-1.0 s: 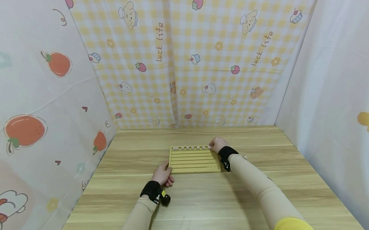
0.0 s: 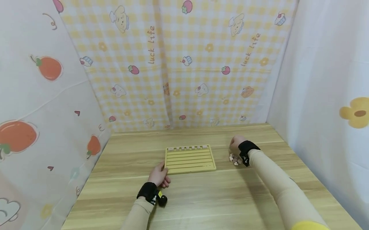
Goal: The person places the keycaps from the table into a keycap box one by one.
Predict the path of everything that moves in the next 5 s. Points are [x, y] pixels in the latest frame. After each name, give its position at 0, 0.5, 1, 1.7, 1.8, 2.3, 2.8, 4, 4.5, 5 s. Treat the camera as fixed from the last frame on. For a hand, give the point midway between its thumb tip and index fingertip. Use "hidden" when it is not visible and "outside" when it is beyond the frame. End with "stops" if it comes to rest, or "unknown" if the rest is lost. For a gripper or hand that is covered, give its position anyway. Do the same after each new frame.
small pale keycap: hidden [237, 154] [228, 145] [202, 140] [197, 142] [172, 152] stops
right hand: [232, 149] [237, 157] [227, 146] [200, 141] [194, 143] [170, 153] [167, 153] [168, 154] stops

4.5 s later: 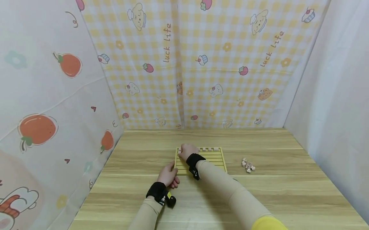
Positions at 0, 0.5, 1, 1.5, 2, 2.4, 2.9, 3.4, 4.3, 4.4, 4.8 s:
small pale keycap: hidden hidden hidden hidden [244, 159] [236, 141] [228, 138] [218, 142] [186, 151] stops
right hand: [179, 155] [181, 154] [222, 147] [241, 160] [241, 158] [236, 141] [226, 138] [215, 142] [184, 152] stops

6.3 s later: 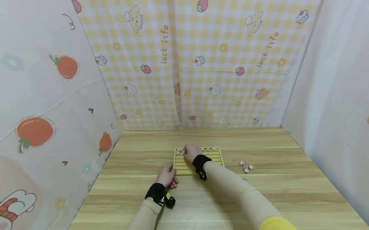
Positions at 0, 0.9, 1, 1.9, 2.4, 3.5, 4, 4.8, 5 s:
small pale keycap: hidden hidden [242, 162] [236, 151] [224, 135] [200, 137] [195, 145] [201, 143] [199, 145]
right hand: [184, 154] [237, 159] [239, 161] [234, 151] [223, 135] [198, 138] [194, 145] stops

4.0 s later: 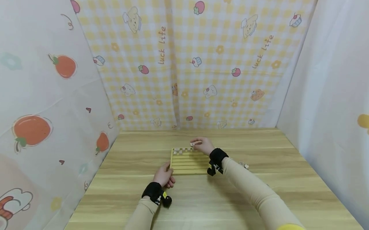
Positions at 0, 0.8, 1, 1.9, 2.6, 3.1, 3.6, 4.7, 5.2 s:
small pale keycap: [192, 144] [197, 143] [196, 144] [194, 141] [186, 151] stops
right hand: [190, 145] [192, 144] [191, 145] [191, 143] [186, 153] stops

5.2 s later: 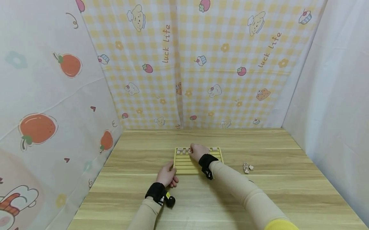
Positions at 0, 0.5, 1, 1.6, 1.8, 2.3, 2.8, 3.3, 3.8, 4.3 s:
small pale keycap: [251, 167] hidden hidden [250, 168] [250, 166] [239, 153] [229, 150] [226, 151] [208, 149] [199, 151]
right hand: [189, 153] [214, 151] [241, 164] [249, 170] [248, 168] [239, 153] [229, 150] [224, 150] [206, 150] [197, 153]

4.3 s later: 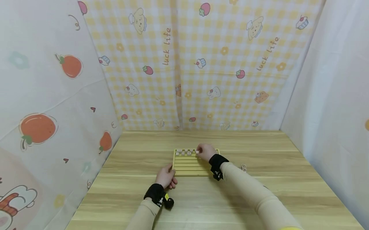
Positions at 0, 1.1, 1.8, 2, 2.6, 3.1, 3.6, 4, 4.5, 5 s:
small pale keycap: [208, 150] [208, 150] [208, 150] [208, 150] [208, 150] [208, 150] [208, 150] [208, 150] [209, 139] [209, 139]
right hand: [196, 154] [192, 156] [192, 154] [193, 154] [194, 154] [206, 151] [205, 152] [205, 152] [207, 139] [206, 139]

